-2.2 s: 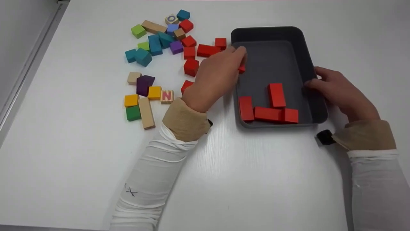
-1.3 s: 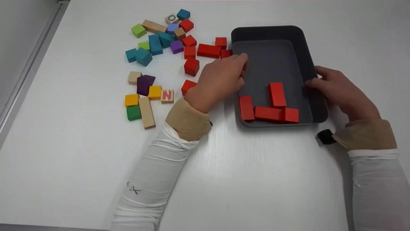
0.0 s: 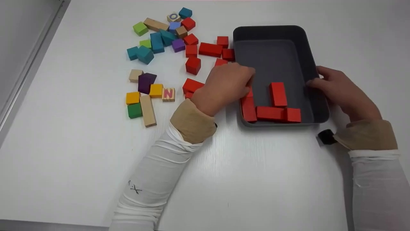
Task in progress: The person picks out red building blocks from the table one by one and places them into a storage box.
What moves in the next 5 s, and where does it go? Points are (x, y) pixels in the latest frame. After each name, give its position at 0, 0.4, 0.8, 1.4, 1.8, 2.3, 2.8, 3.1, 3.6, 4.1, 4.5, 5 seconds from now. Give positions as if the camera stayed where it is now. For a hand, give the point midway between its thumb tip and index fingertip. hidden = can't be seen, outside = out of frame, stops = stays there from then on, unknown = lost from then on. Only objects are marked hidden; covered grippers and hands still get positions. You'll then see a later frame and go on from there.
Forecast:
red cube block: (193, 65) (193, 65) hidden hidden hidden (200, 66) (206, 62) (209, 59) (235, 62) (269, 80) (276, 91) hidden
left hand: (251, 89) (247, 70) (235, 57) (207, 56) (205, 68) (203, 73) (204, 73) (213, 64) (240, 62) (269, 80) (276, 90) (276, 101)

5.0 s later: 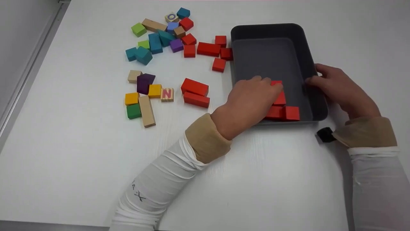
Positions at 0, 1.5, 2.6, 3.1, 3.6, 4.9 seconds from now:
long red block: (195, 87) (195, 87) hidden hidden (205, 90) (218, 76)
left hand: (274, 100) (259, 108) (215, 92) (212, 90) (205, 93) (217, 80)

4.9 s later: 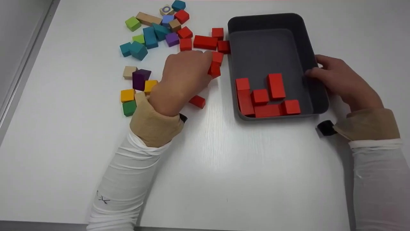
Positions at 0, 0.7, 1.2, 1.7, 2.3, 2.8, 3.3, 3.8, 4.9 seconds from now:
long red block: (215, 70) (229, 58) (241, 59) (258, 58) (265, 62) (266, 69) (265, 77) stops
left hand: (214, 74) (229, 60) (241, 62) (258, 61) (265, 61) (265, 66) (263, 73) (263, 76) (218, 93)

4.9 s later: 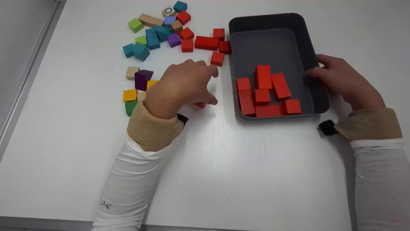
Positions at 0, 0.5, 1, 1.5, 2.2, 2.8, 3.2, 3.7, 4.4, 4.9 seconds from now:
long red block: (199, 105) (199, 105) (199, 103) (211, 67) (236, 58) (247, 59) (251, 65) (250, 71) (251, 74) (248, 70)
left hand: (219, 93) (209, 93) (206, 93) (217, 67) (243, 60) (254, 62) (258, 67) (255, 72) (257, 61) (255, 55)

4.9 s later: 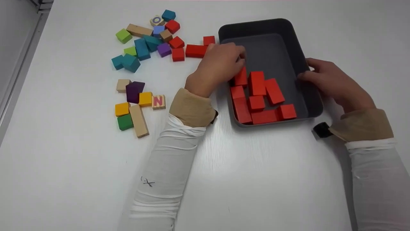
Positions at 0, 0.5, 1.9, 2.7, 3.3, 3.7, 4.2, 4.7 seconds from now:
long red block: (240, 76) (239, 74) (239, 74) (239, 74) (239, 74) (247, 77) (251, 79) (254, 82)
red cube block: hidden hidden hidden (239, 56) (233, 62) (238, 75) hidden hidden
left hand: (247, 62) (235, 45) (217, 60) (241, 54) (236, 61) (238, 75) (243, 80) (248, 79)

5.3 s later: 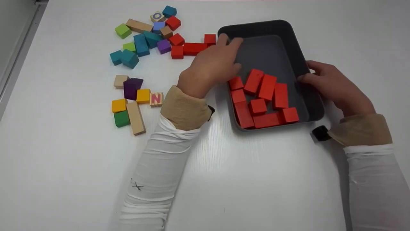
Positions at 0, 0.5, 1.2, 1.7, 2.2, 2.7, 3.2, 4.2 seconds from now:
red cube block: hidden hidden hidden (219, 55) (219, 62) (217, 56) (216, 31) (239, 65)
left hand: (243, 54) (219, 48) (220, 56) (218, 58) (219, 60) (219, 52) (222, 33) (241, 68)

